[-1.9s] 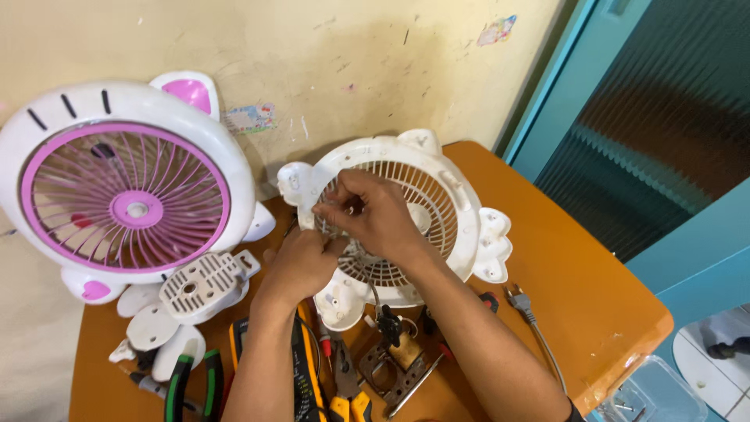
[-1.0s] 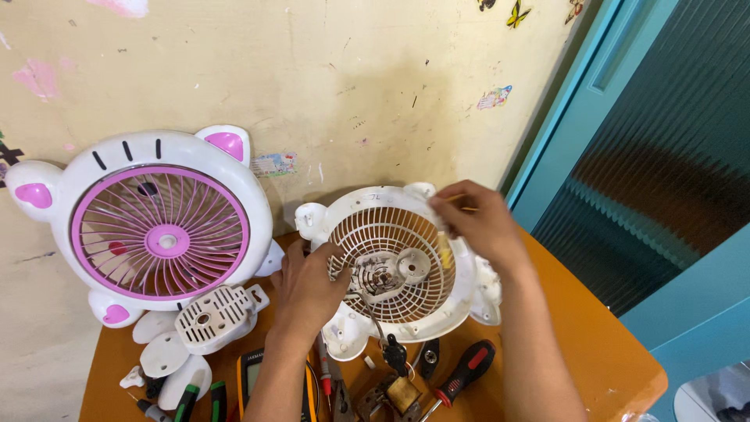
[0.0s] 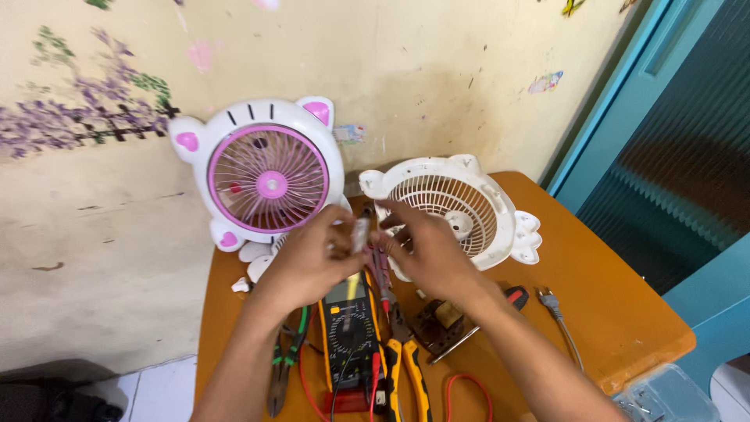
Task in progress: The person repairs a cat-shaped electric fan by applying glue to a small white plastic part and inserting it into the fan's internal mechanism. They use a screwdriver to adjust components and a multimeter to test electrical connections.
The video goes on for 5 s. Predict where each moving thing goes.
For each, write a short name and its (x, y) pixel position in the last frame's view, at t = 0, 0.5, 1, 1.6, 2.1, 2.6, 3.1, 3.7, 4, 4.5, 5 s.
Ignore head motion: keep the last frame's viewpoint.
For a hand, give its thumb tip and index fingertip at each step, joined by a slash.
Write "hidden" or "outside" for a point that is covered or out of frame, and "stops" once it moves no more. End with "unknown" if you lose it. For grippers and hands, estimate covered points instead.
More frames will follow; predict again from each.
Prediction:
small yellow tester screwdriver: (354, 277) (317, 354) (321, 362) (322, 384) (322, 365) (323, 347) (323, 329) stops
white rear fan grille housing: (445, 218) (445, 218) (445, 218) (445, 218) (445, 218) (462, 217) stops
black motor bearing bracket: (478, 295) (478, 295) (478, 295) (478, 295) (478, 295) (486, 294) (503, 305) (445, 296) (401, 282) (403, 288) (395, 284)
left hand: (367, 256)/(356, 216) (313, 342)/(310, 305) (315, 339)/(316, 324) (325, 349)/(326, 334) (372, 333)/(375, 316) (407, 247)/(394, 238) (419, 256)/(393, 230) (437, 306)/(441, 297) (404, 291)/(410, 281) (399, 297)/(409, 271) (394, 292)/(403, 277)
right hand: (379, 233)/(378, 202) (320, 367)/(325, 352) (323, 369)/(324, 351) (335, 370)/(335, 354) (497, 306)/(500, 294) (479, 315)/(490, 297) (489, 326)/(504, 284) (432, 333)/(450, 269) (454, 305)/(467, 300) (440, 323)/(461, 314) (441, 322)/(462, 313)

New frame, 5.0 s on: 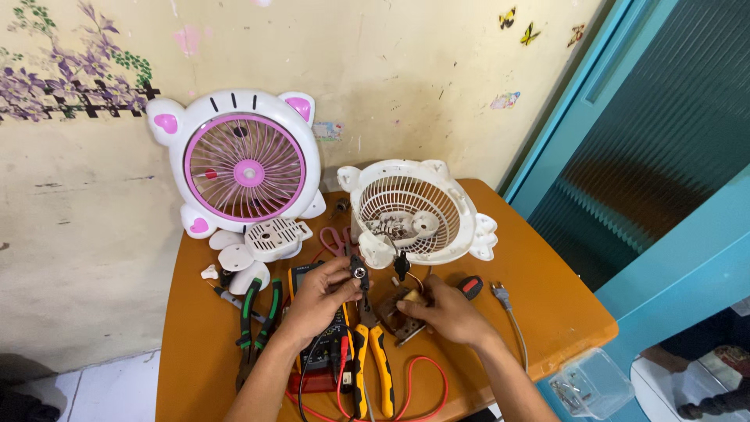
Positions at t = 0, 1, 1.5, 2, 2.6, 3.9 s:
fan motor with yellow coil: (403, 313) (390, 270) (392, 274) (390, 276) (385, 274) (382, 274)
black motor bearing bracket: (359, 273) (370, 270) (374, 276) stops
right hand: (401, 306)/(419, 298) (397, 269)/(411, 264) (398, 273)/(410, 266) (397, 272)/(407, 267) (393, 273)/(403, 266) (392, 275)/(400, 260)

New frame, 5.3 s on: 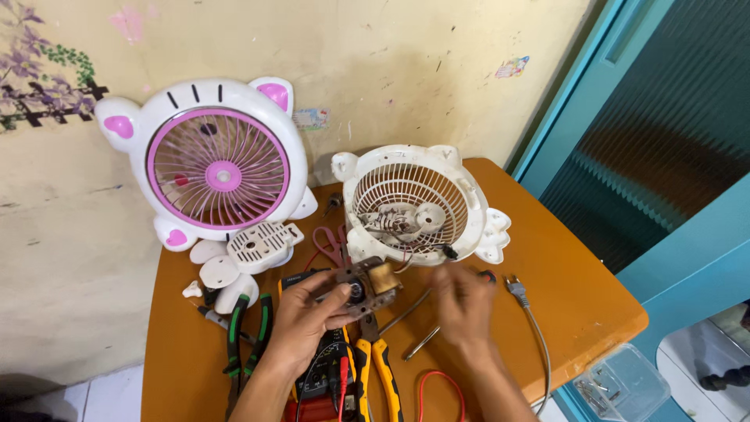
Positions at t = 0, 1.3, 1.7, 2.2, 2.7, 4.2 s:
white rear fan grille housing: (414, 206) (414, 248) (415, 257) stops
fan motor with yellow coil: (364, 288) (384, 240) (400, 247) (401, 246) (396, 244) (402, 257)
black motor bearing bracket: (355, 290) (376, 242) (392, 246) (393, 244) (388, 243) (401, 255)
left hand: (345, 286)/(351, 275) (367, 240)/(375, 228) (386, 236)/(382, 222) (383, 238)/(383, 226) (380, 236)/(381, 222) (387, 254)/(385, 231)
right hand: (438, 269)/(433, 276) (408, 366)/(418, 332) (413, 360)/(416, 338) (423, 352)/(419, 345) (421, 313)/(437, 322) (419, 291)/(417, 237)

